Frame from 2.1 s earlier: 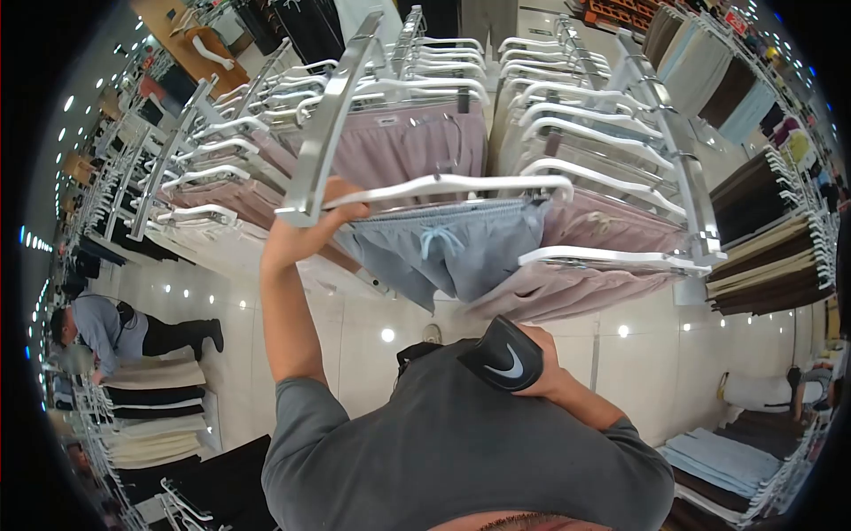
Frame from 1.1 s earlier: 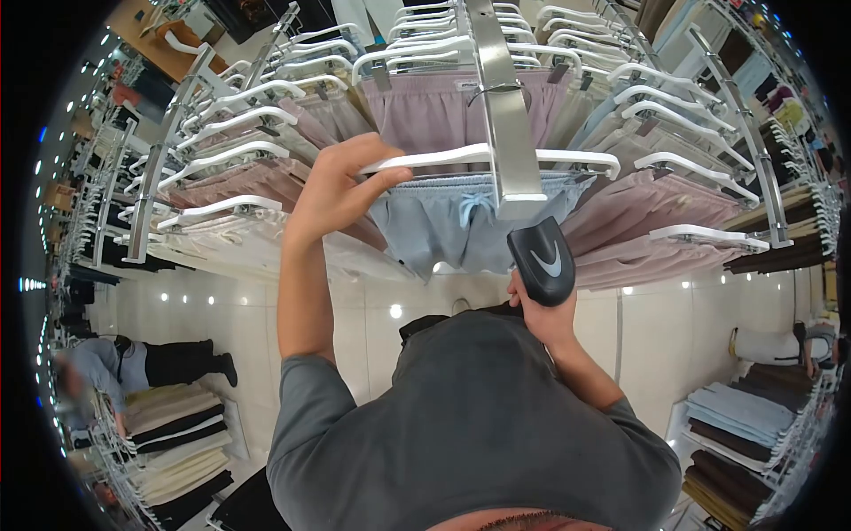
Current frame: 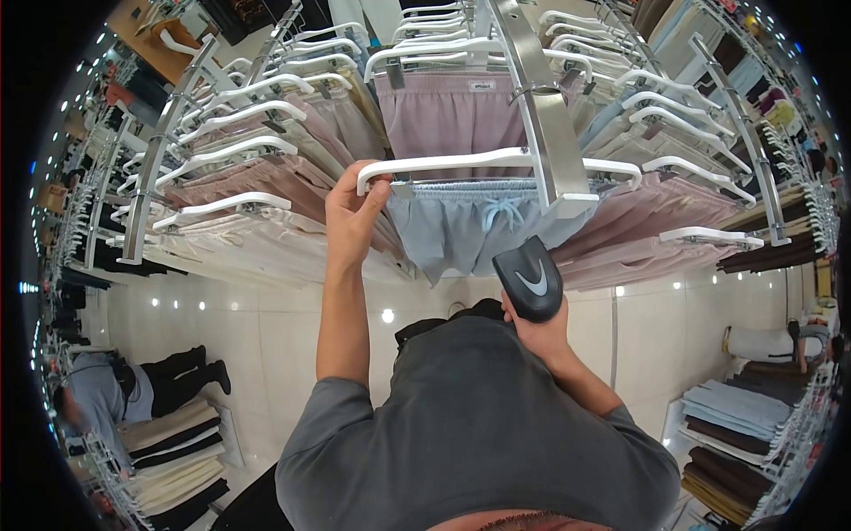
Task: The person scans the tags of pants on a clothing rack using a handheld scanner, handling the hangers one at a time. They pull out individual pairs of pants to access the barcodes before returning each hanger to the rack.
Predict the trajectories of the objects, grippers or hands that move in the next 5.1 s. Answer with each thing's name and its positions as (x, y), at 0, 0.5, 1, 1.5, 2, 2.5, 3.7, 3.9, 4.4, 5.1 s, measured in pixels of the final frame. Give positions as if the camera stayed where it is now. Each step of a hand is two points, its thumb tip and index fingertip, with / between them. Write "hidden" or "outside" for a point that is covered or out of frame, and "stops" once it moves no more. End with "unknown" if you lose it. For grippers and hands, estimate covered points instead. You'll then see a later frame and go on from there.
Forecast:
black handheld barcode scanner: (529, 279) (525, 277) (524, 277) (544, 282) (578, 286) (622, 297) (671, 306) (676, 306) (692, 306) (684, 309)
dusty pink pants on white hanger: (652, 262) (652, 262) (652, 262) (652, 262) (652, 262) (652, 262) (652, 262) (652, 262) (652, 262) (671, 255)
left hand: (388, 182)/(388, 170) (379, 182)/(375, 163) (403, 257)/(400, 248) (481, 291)/(483, 273) (537, 298)/(541, 280) (587, 307)/(594, 288) (667, 309)/(666, 300) (675, 307)/(674, 299) (727, 258)/(741, 254) (730, 242)/(730, 232)
right hand: (504, 297)/(506, 294) (504, 300)/(503, 296) (502, 304)/(506, 294) (523, 307)/(527, 295) (561, 314)/(565, 300) (608, 322)/(610, 309) (658, 320)/(660, 313) (661, 317)/(664, 311) (675, 312)/(679, 309) (670, 322)/(674, 306)

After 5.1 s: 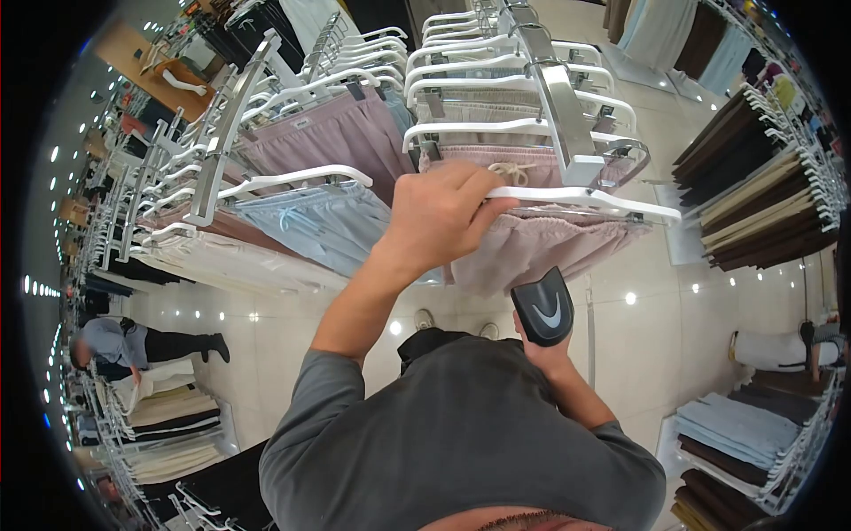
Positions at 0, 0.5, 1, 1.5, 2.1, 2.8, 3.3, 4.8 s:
black handheld barcode scanner: (543, 307) (517, 316) (455, 318) (412, 305) (367, 165) (356, 162) (359, 128) (703, 227)
light blue pants on white hanger: (319, 226) (319, 226) (319, 226) (319, 226) (319, 226) (308, 198) (337, 179) (532, 255)
dusty pink pants on white hanger: (545, 242) (531, 266) (384, 255) (335, 250) (326, 253) stops
left hand: (508, 201)/(494, 186) (461, 244)/(450, 232) (257, 231)/(244, 231) (220, 227)/(210, 225) (196, 208)/(198, 205) (186, 221)/(186, 216) (251, 274)/(252, 273) (542, 234)/(565, 199)
right hand: (518, 323)/(521, 303) (490, 338)/(500, 308) (431, 359)/(440, 309) (392, 338)/(401, 288) (349, 185)/(357, 156) (339, 192)/(347, 170) (339, 162)/(346, 147) (673, 217)/(681, 207)

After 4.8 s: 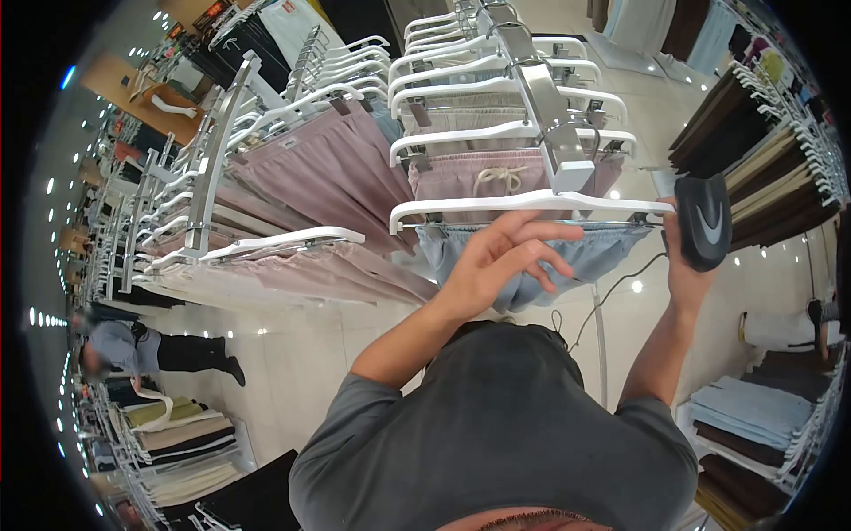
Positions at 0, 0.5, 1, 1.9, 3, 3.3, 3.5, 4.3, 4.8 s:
black handheld barcode scanner: (703, 220) (687, 237) (447, 300) (336, 323) (365, 333) (373, 331) (376, 328) (289, 326) (237, 327)
light blue pants on white hanger: (532, 259) (523, 235) (544, 238) stops
dusty pink pants on white hanger: (326, 272) (326, 272) (326, 272) (323, 251) (331, 250) stops
left hand: (536, 244)/(559, 205) (516, 241)/(528, 196) (290, 268)/(299, 253) (254, 219)/(269, 203) (357, 337)/(365, 329) (353, 342)/(364, 331) (349, 347)/(356, 331) (272, 337)/(280, 327) (234, 338)/(239, 324)
right hand: (673, 212)/(680, 201) (654, 214)/(672, 205) (432, 333)/(435, 277) (347, 352)/(339, 318) (348, 360)/(352, 341) (362, 354)/(362, 339) (364, 353)/(364, 337) (278, 341)/(280, 329) (232, 339)/(232, 329)

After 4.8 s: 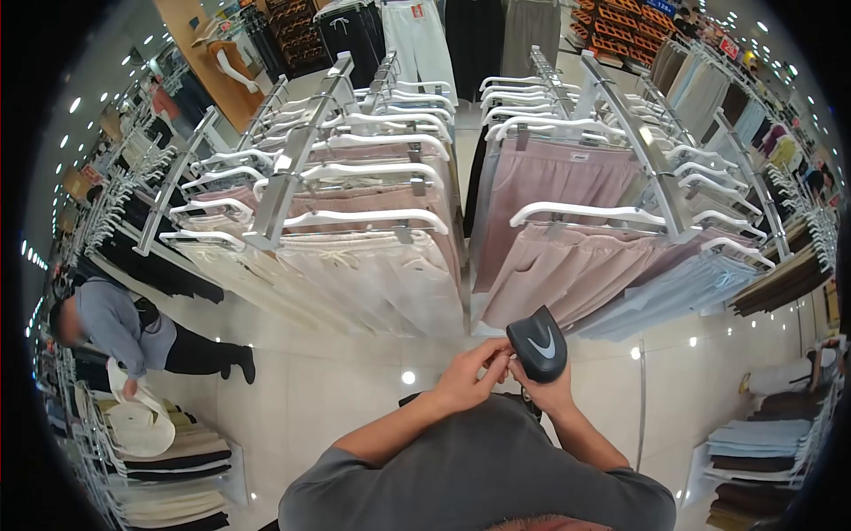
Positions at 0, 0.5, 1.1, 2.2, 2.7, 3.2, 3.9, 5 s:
black handheld barcode scanner: (537, 344) (472, 355) (460, 361) (479, 338) (480, 363) (402, 347) (302, 340) (325, 359)
cream drawstring pants on white hanger: (253, 281) (253, 281) (253, 281) (253, 281) (253, 281) (253, 281) (241, 269) (274, 296)
left hand: (504, 360)/(514, 342) (443, 369)/(452, 351) (431, 373)/(442, 363) (434, 330)/(438, 310) (449, 317)/(453, 301) (326, 281)/(324, 270) (184, 241)/(187, 232) (220, 273)/(233, 266)
right hand: (512, 361)/(515, 347) (450, 372)/(451, 356) (438, 378)/(441, 363) (474, 363)/(480, 342) (497, 398)/(475, 361) (412, 385)/(399, 353) (301, 370)/(304, 346) (328, 385)/(330, 362)

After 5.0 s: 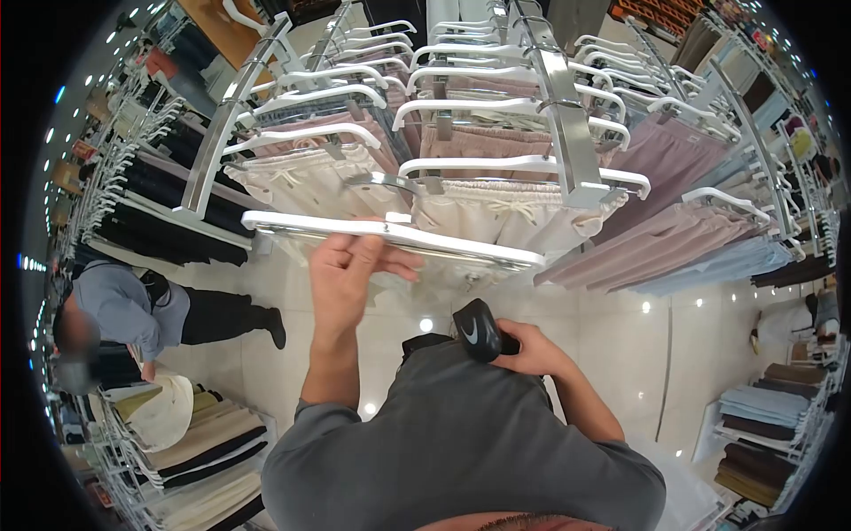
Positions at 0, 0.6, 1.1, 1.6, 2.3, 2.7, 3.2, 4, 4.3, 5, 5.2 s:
black handheld barcode scanner: (479, 331) (543, 355) (580, 323) (598, 319) (557, 344) (489, 343) (392, 331) (365, 318) (407, 324) (508, 341) (532, 346)
cream drawstring pants on white hanger: (412, 259) (507, 275) (525, 255) (509, 253) stops
off-white drawstring pants on white hanger: (512, 216) (512, 216) (512, 216) (510, 199) (497, 202) (408, 210) (331, 227) (318, 230) stops
left hand: (373, 235)/(388, 223) (524, 239)/(541, 235) (533, 224)/(546, 242) (471, 175)/(469, 164) (483, 178)/(478, 174) (357, 183)/(361, 176) (226, 200)/(229, 184) (218, 215)/(202, 201) (320, 261)/(315, 252) (497, 298)/(506, 270) (538, 270)/(548, 230)
right hand: (489, 361)/(483, 332) (533, 392)/(530, 353) (560, 359)/(563, 327) (575, 347)/(578, 325) (558, 375)/(545, 340) (487, 378)/(468, 324) (386, 362)/(377, 326) (358, 346)/(349, 322) (381, 350)/(386, 326) (482, 362)/(489, 339) (506, 365)/(513, 344)

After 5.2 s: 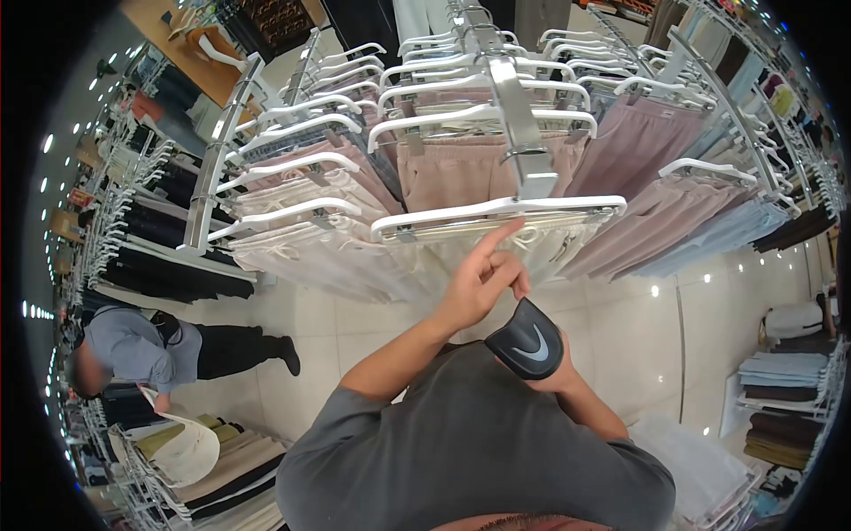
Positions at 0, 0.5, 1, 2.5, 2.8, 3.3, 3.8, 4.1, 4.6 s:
black handheld barcode scanner: (525, 340) (575, 333) (586, 304) (527, 280) (533, 278) (584, 273) (644, 274) (661, 279) (658, 267)
cream drawstring pants on white hanger: (492, 248) (498, 235) (502, 230) (490, 223) (492, 222) (520, 217) (559, 216) stops
left hand: (518, 265)/(523, 226) (523, 209)/(528, 184) (525, 204)/(525, 179) (493, 232)/(501, 221) (498, 230)/(500, 210) (549, 223)/(548, 199) (573, 206)/(559, 178) (544, 189)/(518, 165) (501, 180)/(513, 161)
right hand: (503, 362)/(507, 340) (563, 359)/(563, 334) (575, 338)/(580, 310) (526, 323)/(524, 290) (535, 322)/(532, 291) (597, 316)/(585, 285) (658, 313)/(645, 284) (675, 313)/(662, 290) (670, 302)/(658, 278)

